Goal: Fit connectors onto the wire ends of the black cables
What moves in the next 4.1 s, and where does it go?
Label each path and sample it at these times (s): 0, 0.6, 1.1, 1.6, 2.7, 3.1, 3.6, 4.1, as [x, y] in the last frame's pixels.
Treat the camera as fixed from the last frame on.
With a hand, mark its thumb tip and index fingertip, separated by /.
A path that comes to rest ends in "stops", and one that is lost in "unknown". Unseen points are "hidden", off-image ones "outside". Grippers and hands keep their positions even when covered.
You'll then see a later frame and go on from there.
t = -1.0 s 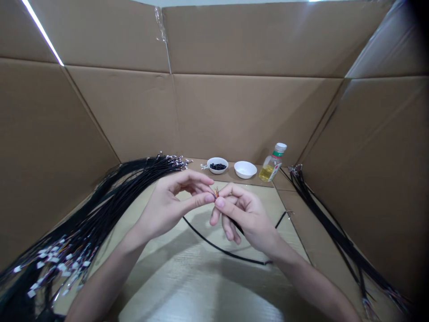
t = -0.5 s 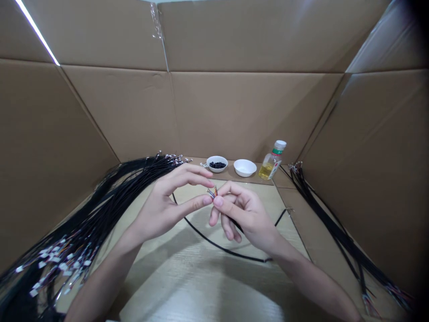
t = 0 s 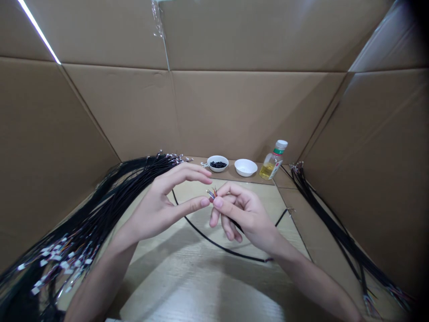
left hand: [209, 200]/[212, 185] [209, 201]/[212, 190] [208, 203]/[211, 190] [207, 202]/[212, 191] [207, 200]/[209, 192] [207, 200]/[209, 193] [206, 200]/[211, 190] [210, 190]/[207, 179]

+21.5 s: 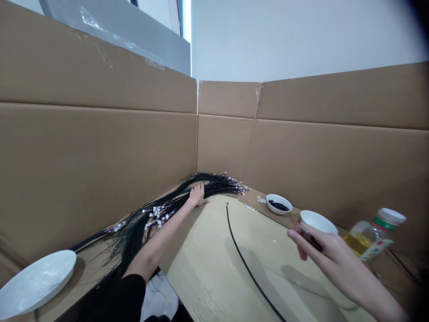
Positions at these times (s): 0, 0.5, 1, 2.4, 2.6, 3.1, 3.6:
black cable with bare coloured wire ends: [311, 241] [321, 240] [338, 244] [306, 264] [309, 269] [320, 273] [313, 266]
left hand: [210, 193]/[208, 186] [207, 193]/[205, 188] [210, 195]/[208, 187] [323, 231]/[319, 244] [317, 228]/[316, 240] [287, 221]/[289, 223] [286, 199]/[283, 192]
right hand: [290, 232]/[300, 251] [297, 233]/[310, 255] [308, 231]/[318, 251] [338, 196]/[325, 184] [334, 197]/[321, 187] [313, 199]/[302, 200] [279, 204]/[274, 209]

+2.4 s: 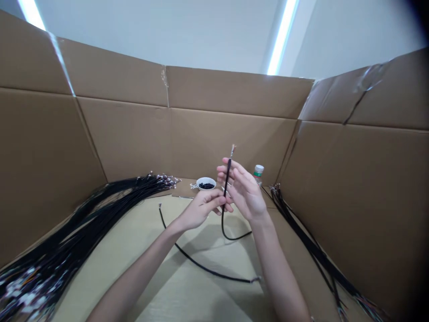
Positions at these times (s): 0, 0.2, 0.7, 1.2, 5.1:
black cable with white connector: [198, 265] [198, 265] [198, 265] [198, 265] [210, 271]
left hand: [230, 198]/[230, 207] [227, 197]/[228, 205] [208, 201]/[211, 201] [202, 184]/[199, 178] [183, 201]/[181, 204]
right hand: [232, 169]/[225, 161] [230, 170]/[223, 164] [219, 177]/[213, 180] [197, 191]/[196, 196] unknown

